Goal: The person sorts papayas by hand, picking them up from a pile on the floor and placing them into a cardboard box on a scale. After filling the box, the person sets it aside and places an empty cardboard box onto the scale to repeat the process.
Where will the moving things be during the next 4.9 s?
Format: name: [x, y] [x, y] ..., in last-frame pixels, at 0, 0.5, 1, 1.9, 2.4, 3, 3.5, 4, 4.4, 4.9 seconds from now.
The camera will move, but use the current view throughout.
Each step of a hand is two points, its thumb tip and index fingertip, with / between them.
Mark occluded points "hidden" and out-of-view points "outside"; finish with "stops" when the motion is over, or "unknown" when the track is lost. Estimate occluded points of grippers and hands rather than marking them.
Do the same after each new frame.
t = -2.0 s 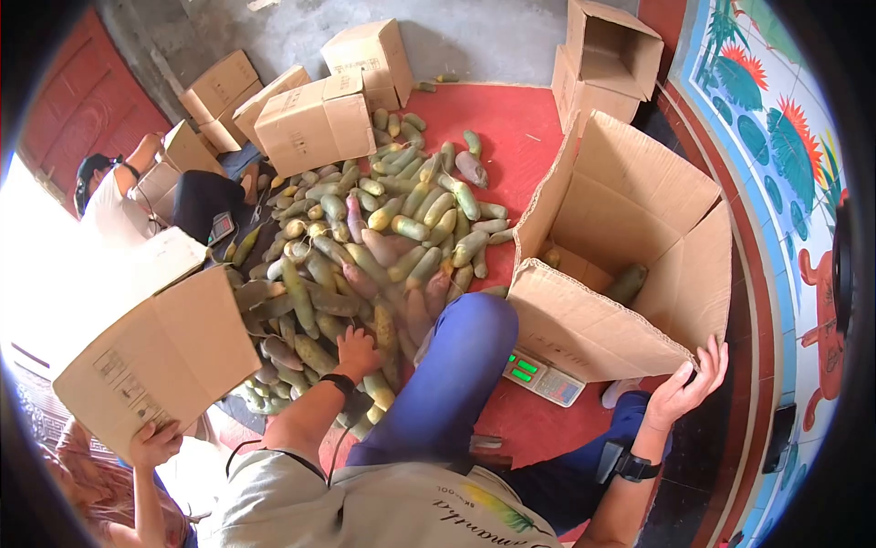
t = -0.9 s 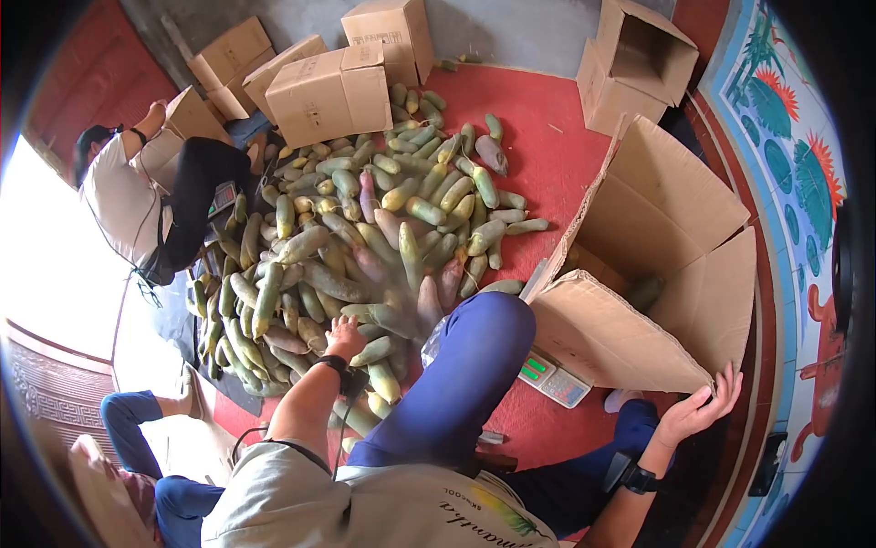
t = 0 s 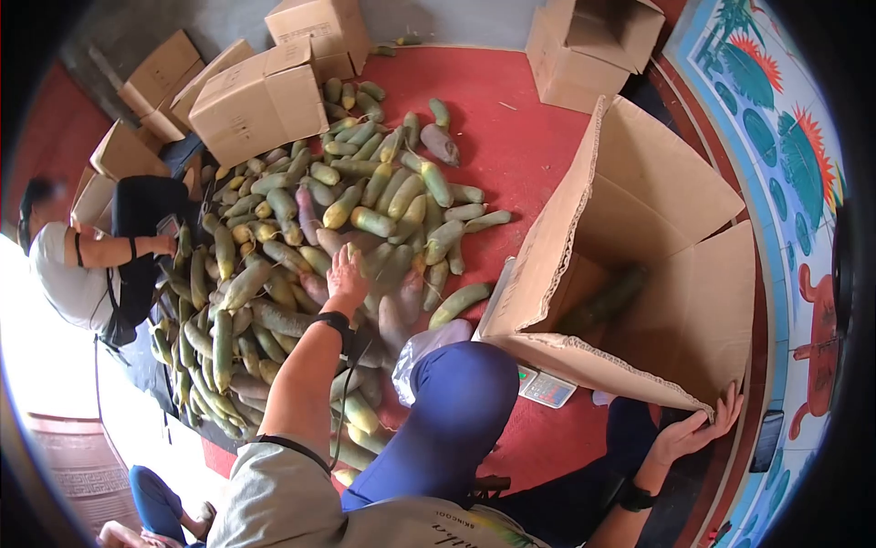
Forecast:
pale yellow-green papaya: [355, 260] [341, 284] [362, 336] [642, 338] hidden hidden hidden hidden hidden hidden
long green papaya with yellow tip: [222, 348] [222, 348] [222, 348] [222, 348] [222, 348] [222, 348] [220, 324] [259, 345] [326, 247] [642, 354]
left hand: [362, 280]/[355, 251] [347, 285]/[344, 277] [357, 342]/[350, 355] [631, 330]/[640, 299] [343, 331]/[344, 313] [253, 359]/[234, 343] [235, 333]/[225, 310] [276, 354]/[265, 335] [252, 278]/[206, 243] [634, 322]/[649, 295]

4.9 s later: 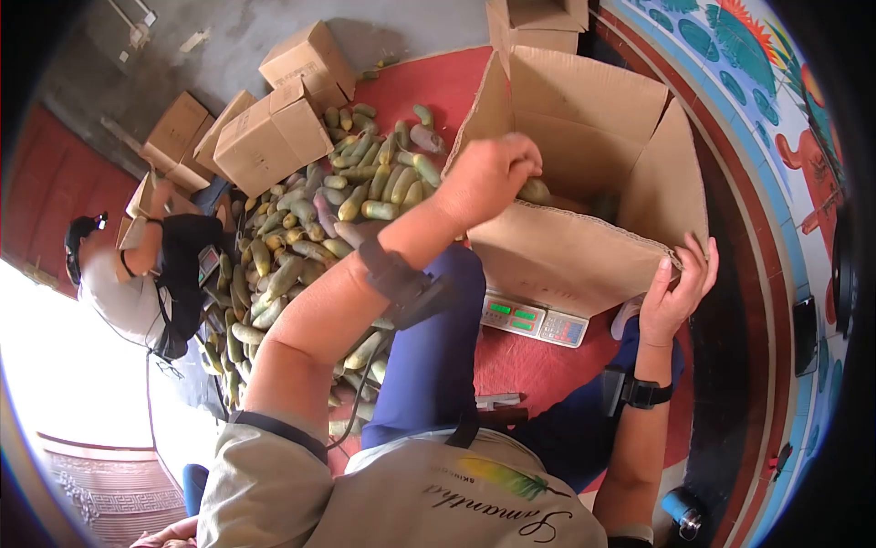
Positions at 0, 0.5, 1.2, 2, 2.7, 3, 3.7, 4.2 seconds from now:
olive green papaya: [364, 349] [364, 349] [354, 342] [461, 128] hidden hidden hidden hidden
dull green papaya: [368, 349] [368, 349] [368, 349] [368, 349] [368, 349] [368, 349] [370, 349] [348, 338]
left hand: [526, 175]/[531, 153] [338, 287]/[335, 286] [347, 357]/[343, 364] [402, 136]/[410, 167] [360, 259]/[363, 259] [350, 352]/[348, 347] [376, 368]/[368, 370] [353, 343]/[349, 350]

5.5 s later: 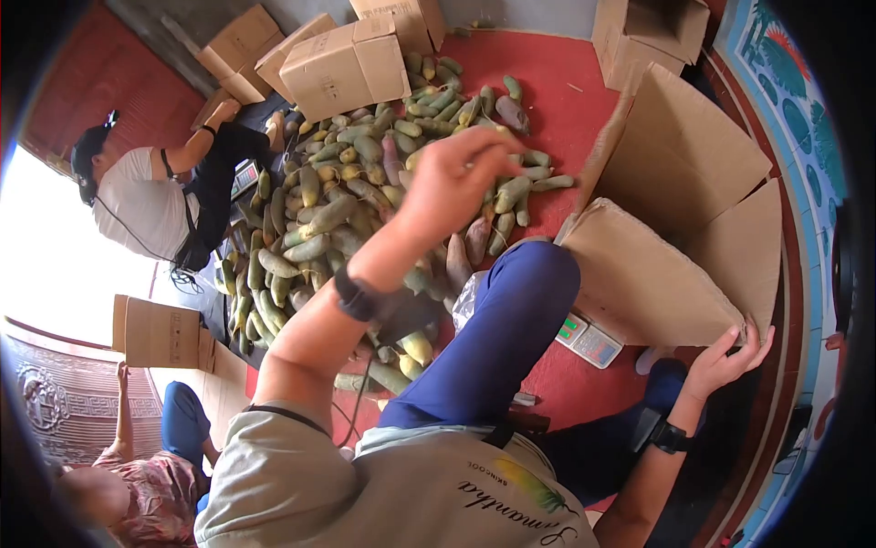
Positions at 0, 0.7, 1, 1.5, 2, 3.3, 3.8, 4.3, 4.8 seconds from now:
plump green papaya with yellow end: [415, 345] [415, 345] [408, 324] [399, 323] [402, 325] [676, 202] hidden hidden hidden
left hand: [502, 157]/[516, 153] [426, 360]/[430, 356] [426, 355]/[430, 352] [404, 326]/[398, 310] [407, 325]/[404, 313] [679, 200]/[657, 167] [666, 236]/[680, 212] [443, 260]/[437, 241] [407, 308]/[401, 287]

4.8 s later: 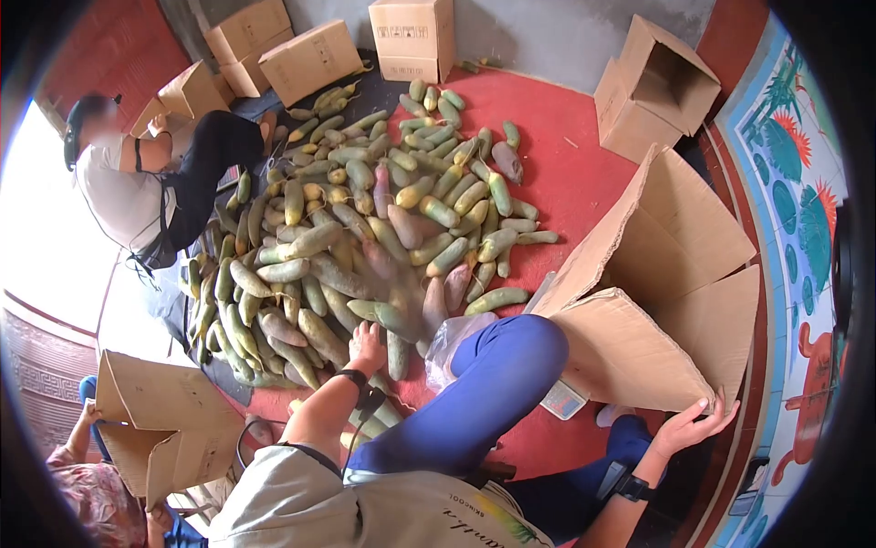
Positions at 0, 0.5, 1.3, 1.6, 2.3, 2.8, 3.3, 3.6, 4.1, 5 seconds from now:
brownish-purple papaya: [434, 306] [434, 306] [434, 306] [434, 306] [434, 306] [430, 312] [466, 263] [623, 239] [667, 326] hidden
left hand: [381, 347]/[377, 325] [391, 323]/[396, 307] [365, 364]/[352, 365] [361, 352]/[346, 333] [438, 295]/[446, 280] [423, 341]/[418, 333] [438, 280]/[420, 284] [571, 258]/[544, 232] [650, 309]/[653, 280] [381, 330]/[377, 310]
right hand: [708, 399]/[720, 392] [707, 398]/[722, 393] [707, 398]/[720, 393] [707, 398]/[720, 394] [709, 401]/[723, 396] [707, 400]/[722, 392] [707, 402]/[726, 398] [716, 423]/[737, 420] [710, 412]/[730, 405] [709, 410]/[734, 403]

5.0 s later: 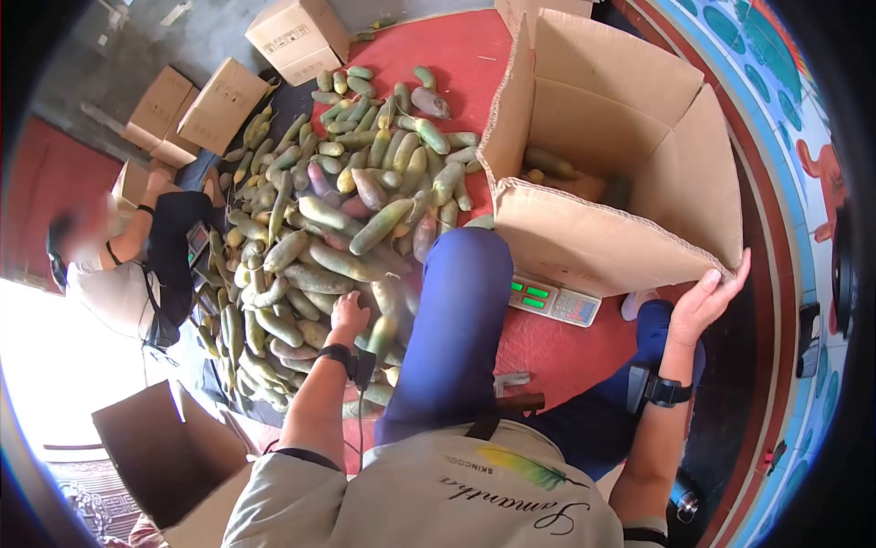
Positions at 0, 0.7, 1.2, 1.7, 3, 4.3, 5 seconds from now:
yellowish olive papaya: hidden hidden hidden [376, 278] [334, 273] [307, 212] hidden
left hand: [367, 310]/[358, 293] [387, 281]/[384, 273] [387, 289]/[384, 283] [386, 285]/[385, 284] [324, 252]/[337, 271] [237, 205]/[286, 213] [614, 177]/[605, 182]

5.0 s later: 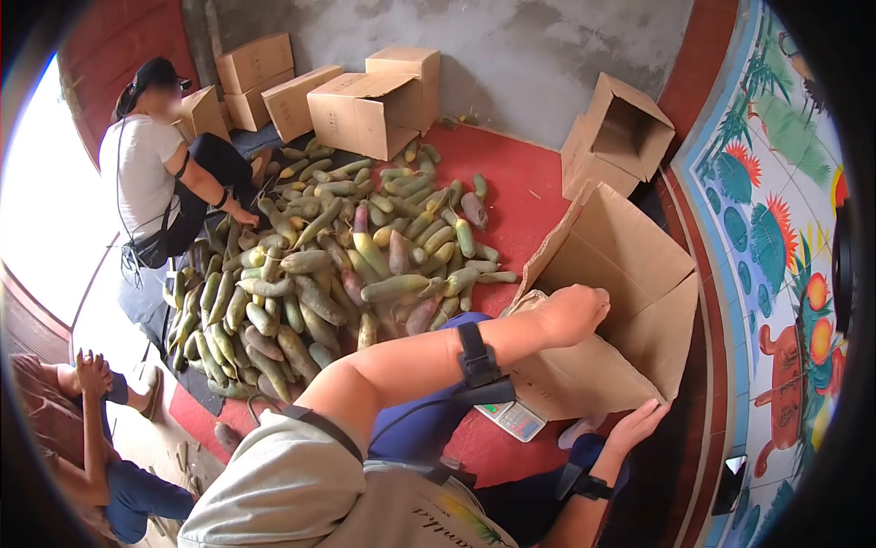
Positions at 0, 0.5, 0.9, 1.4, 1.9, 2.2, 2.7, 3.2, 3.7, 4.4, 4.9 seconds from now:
short yellow and green papaya: hidden hidden [397, 407] [397, 407] [397, 407] [384, 410] [351, 301] [568, 228] hidden hidden hidden
left hand: [604, 311]/[596, 314] [476, 319]/[486, 304] [351, 376]/[350, 375] [374, 402]/[375, 402] [378, 415]/[377, 413] [379, 424]/[375, 424] [345, 311]/[345, 323] [542, 235]/[547, 255] [510, 320]/[527, 303] outside outside
right hand: [656, 401]/[672, 394] [658, 399]/[666, 393] [659, 399]/[663, 395] [658, 404]/[667, 397] [658, 411]/[664, 404] [655, 403]/[659, 398] [654, 395]/[659, 393] stops

